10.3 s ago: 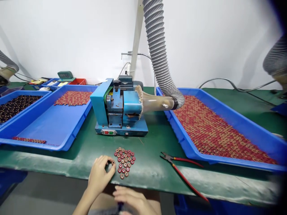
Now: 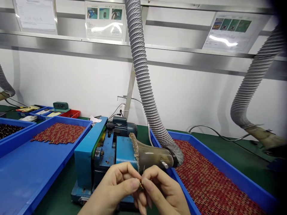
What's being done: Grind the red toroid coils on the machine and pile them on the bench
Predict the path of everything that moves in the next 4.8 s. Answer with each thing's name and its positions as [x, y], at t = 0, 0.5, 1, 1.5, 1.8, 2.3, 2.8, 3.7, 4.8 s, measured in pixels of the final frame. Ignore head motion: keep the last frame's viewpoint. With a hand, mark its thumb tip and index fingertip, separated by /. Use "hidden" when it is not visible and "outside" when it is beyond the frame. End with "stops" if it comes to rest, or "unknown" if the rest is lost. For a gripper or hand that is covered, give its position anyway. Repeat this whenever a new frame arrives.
red copper-wound toroid coil: [141, 185] [139, 182] [138, 180] [137, 177] [137, 177] [136, 172] [140, 186] [142, 181] [141, 180]
left hand: [141, 178]/[140, 184] [141, 174]/[138, 180] [140, 171]/[135, 179] [138, 170]/[135, 179] [138, 169]/[134, 179] [140, 171]/[142, 170] [149, 188]/[140, 189] [144, 179]/[141, 183] [148, 181]/[147, 176]

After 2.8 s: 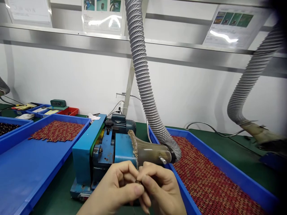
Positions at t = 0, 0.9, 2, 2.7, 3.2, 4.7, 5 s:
red copper-wound toroid coil: [139, 183] [141, 178] [139, 177] [134, 176] [130, 175] [128, 181] hidden
left hand: [148, 185]/[138, 186] [143, 176]/[140, 180] [147, 179]/[146, 173] [143, 182]/[134, 183] [145, 175]/[141, 183] [130, 173]/[137, 181] [129, 173]/[137, 178]
right hand: [144, 173]/[137, 182] [144, 170]/[142, 182] [146, 174]/[143, 178] [139, 175]/[134, 183] [141, 169]/[142, 178] [142, 176]/[134, 178] [150, 168]/[145, 192]

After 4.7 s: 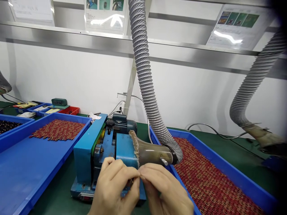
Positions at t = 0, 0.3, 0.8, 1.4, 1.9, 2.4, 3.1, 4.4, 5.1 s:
red copper-wound toroid coil: [130, 182] hidden hidden hidden [129, 183] [131, 185] hidden [131, 174] [132, 179]
left hand: [132, 174]/[139, 183] [131, 174]/[139, 179] [134, 178]/[142, 180] [132, 174]/[140, 185] [132, 174]/[139, 185] [133, 175]/[140, 187] [135, 165]/[137, 174] [127, 156]/[126, 166] [125, 161]/[122, 169]
right hand: [144, 177]/[136, 179] [153, 170]/[148, 194] [147, 170]/[144, 189] [145, 177]/[139, 185] [143, 179]/[139, 183] [146, 181]/[142, 178] [139, 176]/[141, 170] [134, 172]/[133, 167] [135, 173]/[135, 173]

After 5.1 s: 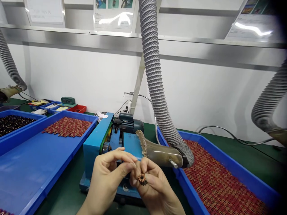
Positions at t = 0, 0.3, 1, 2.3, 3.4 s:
red copper-wound toroid coil: [143, 179] [142, 173] [137, 174] hidden [140, 172]
left hand: [134, 160]/[132, 168] [142, 172]/[142, 162] [140, 165]/[143, 172] [141, 171]/[145, 182] [128, 160]/[126, 150]
right hand: [146, 173]/[145, 173] [144, 169]/[149, 171] [139, 170]/[146, 173] [137, 176]/[142, 165] [141, 168]/[146, 171]

